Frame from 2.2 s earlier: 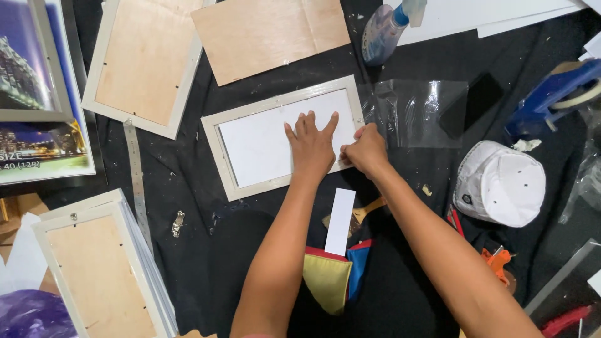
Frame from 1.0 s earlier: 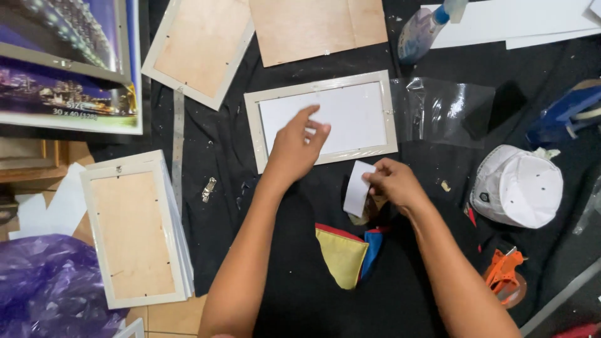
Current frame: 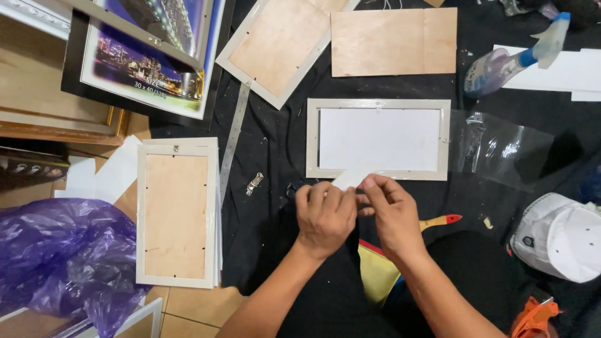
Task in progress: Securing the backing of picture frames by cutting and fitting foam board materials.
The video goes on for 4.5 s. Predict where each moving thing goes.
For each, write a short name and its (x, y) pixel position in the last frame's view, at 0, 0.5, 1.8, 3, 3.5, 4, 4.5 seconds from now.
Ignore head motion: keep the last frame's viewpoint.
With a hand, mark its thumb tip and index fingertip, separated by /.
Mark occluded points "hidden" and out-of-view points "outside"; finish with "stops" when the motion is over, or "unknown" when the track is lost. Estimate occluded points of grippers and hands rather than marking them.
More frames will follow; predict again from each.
small white paper strip: (351, 179) (330, 133) (327, 133) hidden hidden hidden hidden
left hand: (350, 186)/(352, 193) (302, 143)/(294, 134) (319, 147)/(297, 131) (316, 142)/(311, 157) (366, 138)/(361, 125) (322, 143)/(318, 121) (326, 147)/(325, 124)
right hand: (367, 179)/(364, 181) (342, 135)/(342, 137) (332, 143)/(338, 138) outside outside outside (356, 153)/(368, 137)

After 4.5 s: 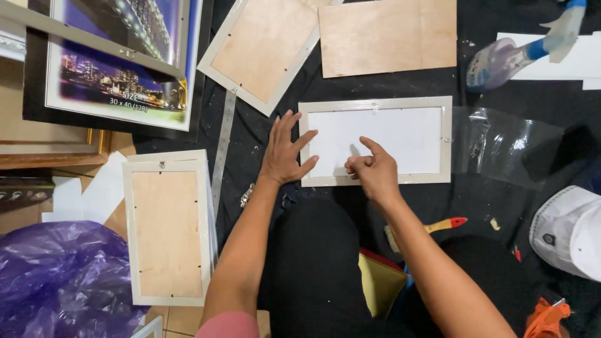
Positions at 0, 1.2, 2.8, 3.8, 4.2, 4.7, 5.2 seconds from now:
right hand: (351, 161)/(363, 142) (334, 149)/(343, 145) outside (585, 181)/(580, 180) (330, 173)/(344, 162) (330, 168)/(343, 161) (412, 166)/(430, 161)

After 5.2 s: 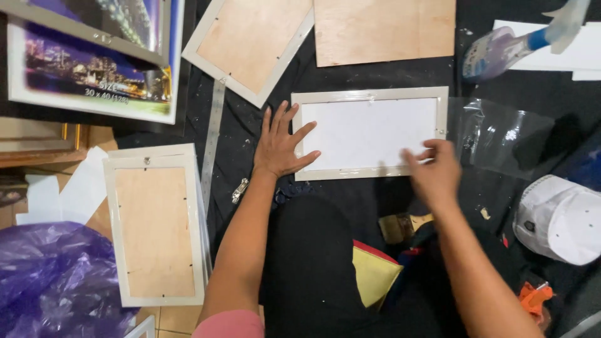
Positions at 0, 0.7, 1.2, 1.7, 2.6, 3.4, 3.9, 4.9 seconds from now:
clear plastic sheet: (500, 136) (500, 136) (500, 136) (500, 136) (500, 136) (491, 132) (490, 116) (378, 134)
left hand: (318, 151)/(313, 123) (314, 154)/(312, 124) (313, 153)/(311, 123) (312, 150)/(312, 121) (318, 151)/(314, 122) (307, 150)/(298, 121) (301, 251)/(271, 215) (312, 131)/(279, 123)
right hand: (410, 154)/(428, 148) outside outside outside/(599, 180) (325, 113)/(337, 104) (525, 141)/(543, 149) (449, 129)/(452, 130) (364, 138)/(362, 121)

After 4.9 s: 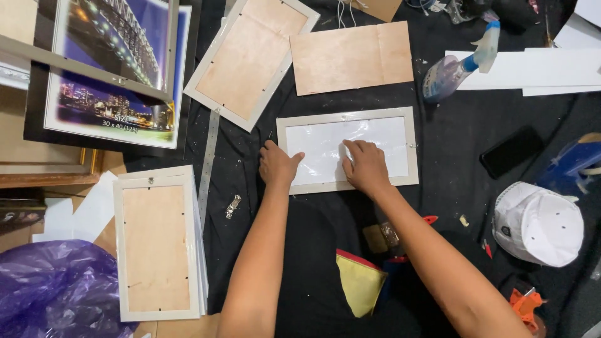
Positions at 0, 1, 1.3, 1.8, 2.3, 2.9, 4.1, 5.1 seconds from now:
clear plastic sheet: (346, 150) (333, 147) (333, 147) (333, 147) (333, 147) (333, 147) (333, 147) hidden
plywood backing board: (351, 58) (346, 57) (347, 57) (349, 58) (353, 97) (419, 226) (382, 148) (348, 150)
left hand: (300, 154)/(272, 148) (299, 144)/(268, 145) (294, 137)/(267, 135) (312, 136)/(291, 125) (316, 133)/(288, 117) (377, 277)/(383, 276) (296, 159)/(270, 150) (297, 160)/(273, 150)
right hand: (345, 159)/(344, 144) (369, 71)/(403, 47) (353, 95)/(351, 85) (356, 91)/(351, 76) (401, 87)/(392, 78) (506, 170)/(465, 163) (437, 154)/(447, 145) (384, 162)/(411, 145)

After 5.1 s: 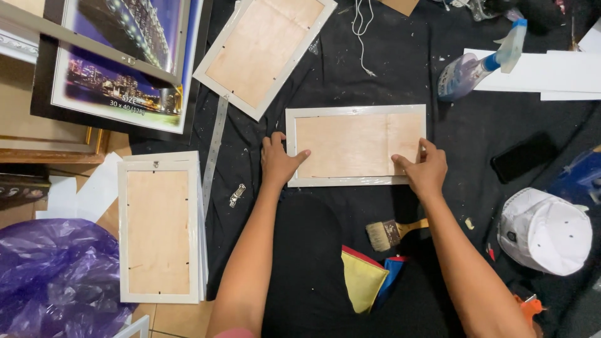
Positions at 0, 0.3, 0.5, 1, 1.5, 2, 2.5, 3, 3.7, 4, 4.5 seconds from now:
left hand: (307, 152)/(283, 139) (306, 151)/(285, 138) (306, 150)/(285, 138) (305, 149)/(284, 138) (356, 173)/(364, 131) (352, 176)/(361, 136) (359, 178)/(367, 139) (356, 173)/(365, 141) (357, 154)/(367, 141) (357, 153)/(367, 142) (336, 182)/(343, 143)
right hand: (394, 158)/(423, 142) (403, 160)/(422, 147) (401, 159)/(418, 147) (384, 176)/(417, 146) (386, 177)/(415, 147) (389, 178)/(384, 186) (386, 174)/(379, 185) (396, 181)/(389, 192) (396, 177)/(398, 176) (394, 175)/(398, 176) (389, 172)/(394, 168)

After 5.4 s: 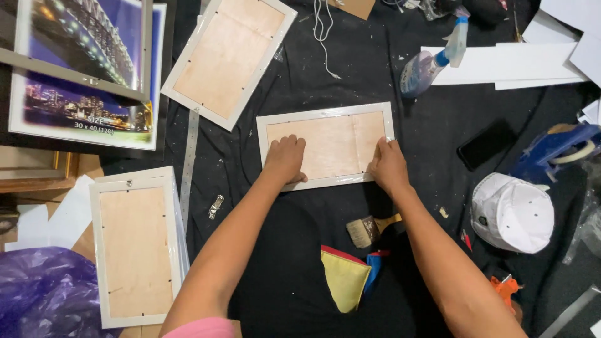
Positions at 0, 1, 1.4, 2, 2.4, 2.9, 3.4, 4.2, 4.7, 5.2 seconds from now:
plywood backing board: (327, 146) (327, 146) (327, 146) (327, 146) (327, 146) (327, 146) (327, 146) (327, 146) (315, 146) (338, 141)
red-handled screwdriver: hidden hidden hidden hidden outside outside outside outside (385, 152) (405, 144)
left hand: (304, 178)/(298, 150) (284, 170)/(269, 157) (293, 142)/(285, 120) (307, 150)/(290, 131) (369, 189)/(369, 156) (387, 242)/(392, 225) (399, 243)/(397, 229) (361, 161)/(344, 133) (273, 150)/(241, 157) (290, 132)/(282, 152)
right hand: (379, 157)/(380, 142) (354, 143)/(347, 117) (358, 144)/(351, 121) (410, 183)/(408, 179) (490, 266)/(486, 260) (482, 294)/(504, 288) outside outside (382, 163)/(385, 158) (398, 155)/(411, 133)

